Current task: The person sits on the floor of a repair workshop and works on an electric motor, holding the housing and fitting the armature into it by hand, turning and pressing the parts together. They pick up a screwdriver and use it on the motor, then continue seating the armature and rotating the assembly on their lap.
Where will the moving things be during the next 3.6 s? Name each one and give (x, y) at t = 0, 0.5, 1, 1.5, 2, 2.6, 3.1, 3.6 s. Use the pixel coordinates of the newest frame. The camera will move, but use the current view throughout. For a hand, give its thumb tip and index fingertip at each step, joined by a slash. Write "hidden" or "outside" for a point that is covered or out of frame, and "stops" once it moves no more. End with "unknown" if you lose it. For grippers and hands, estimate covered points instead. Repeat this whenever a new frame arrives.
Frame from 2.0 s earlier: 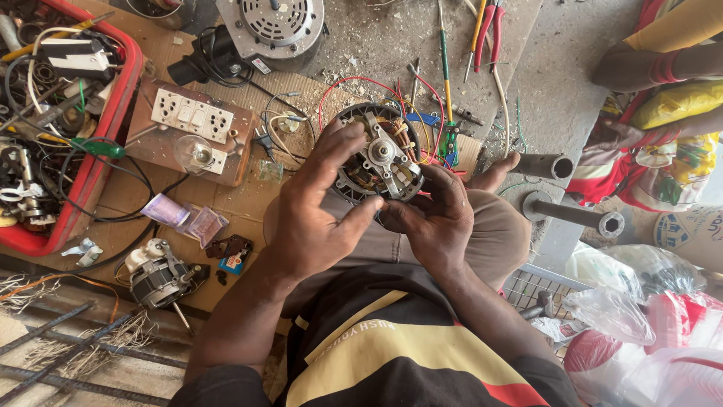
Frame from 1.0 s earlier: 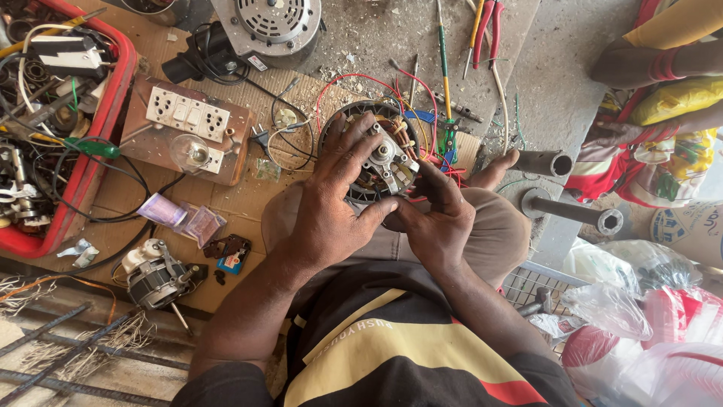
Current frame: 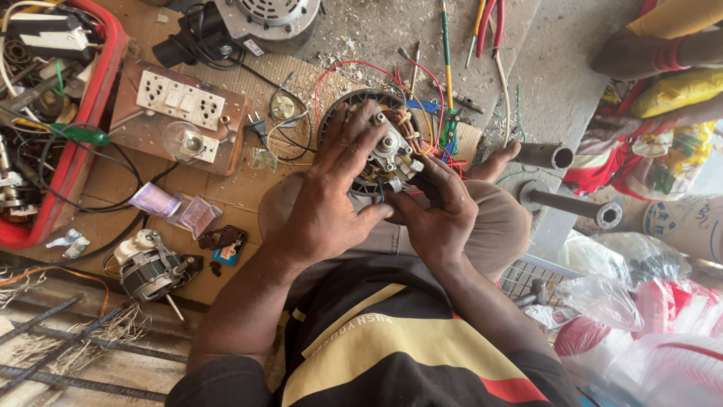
electric motor with metal frame and brass-coloured core: (384, 153) (384, 155) (383, 155) (384, 154) (384, 153) (383, 156) (381, 165) (367, 128)
left hand: (391, 211)/(383, 120) (393, 211)/(383, 122) (396, 209)/(383, 124) (399, 198)/(386, 125) (401, 188)/(383, 125) (399, 189)/(382, 133) (396, 198)/(380, 144) (377, 141)/(352, 69)
right hand: (392, 195)/(421, 158) (391, 197)/(420, 159) (391, 196)/(418, 161) (391, 192)/(422, 158) (398, 189)/(428, 155) (394, 190)/(420, 159) (392, 197)/(417, 166) (391, 171)/(401, 115)

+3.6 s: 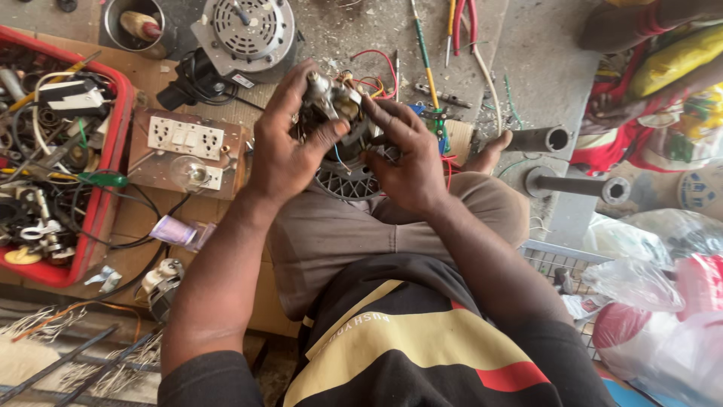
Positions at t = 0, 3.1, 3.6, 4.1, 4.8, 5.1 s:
electric motor with metal frame and brass-coloured core: (337, 119) (344, 72) (350, 74) (347, 71) (350, 72) (354, 71)
right hand: (370, 159)/(367, 102) (363, 105)/(367, 101) (373, 98)/(377, 93) (367, 102)/(374, 100) (365, 123)/(380, 122) (370, 116)/(376, 110)

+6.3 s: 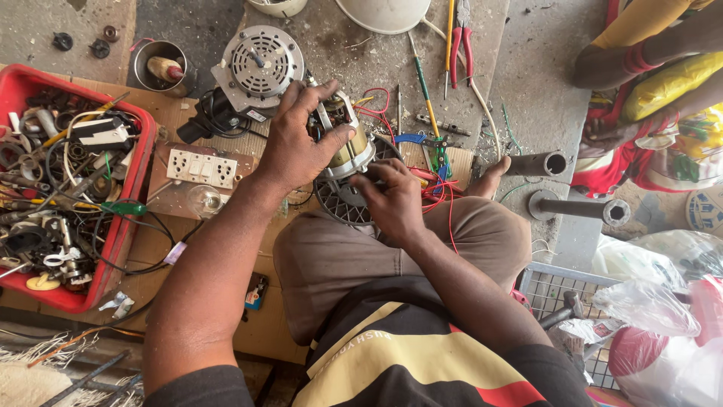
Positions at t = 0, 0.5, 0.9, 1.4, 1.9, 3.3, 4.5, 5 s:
right hand: (353, 182)/(364, 174) (359, 185)/(367, 166) (367, 185)/(378, 162) (351, 180)/(378, 137) (353, 186)/(385, 157) (355, 177)/(362, 165) (339, 176)/(355, 169) (337, 174)/(348, 166)

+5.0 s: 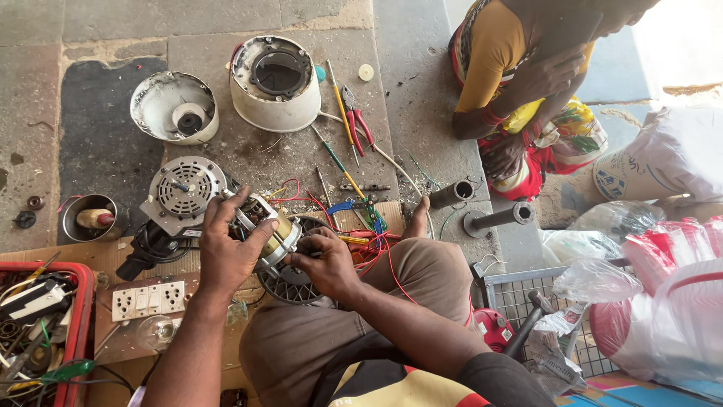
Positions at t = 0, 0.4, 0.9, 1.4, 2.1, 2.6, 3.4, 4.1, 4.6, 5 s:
left hand: (273, 223)/(248, 191) (272, 225)/(247, 191) (270, 222)/(244, 190) (268, 223)/(243, 190) (266, 224)/(241, 189) (265, 222)/(240, 187) (272, 215)/(225, 174) (272, 216)/(238, 181) (270, 218)/(236, 184) (269, 219)/(234, 185)

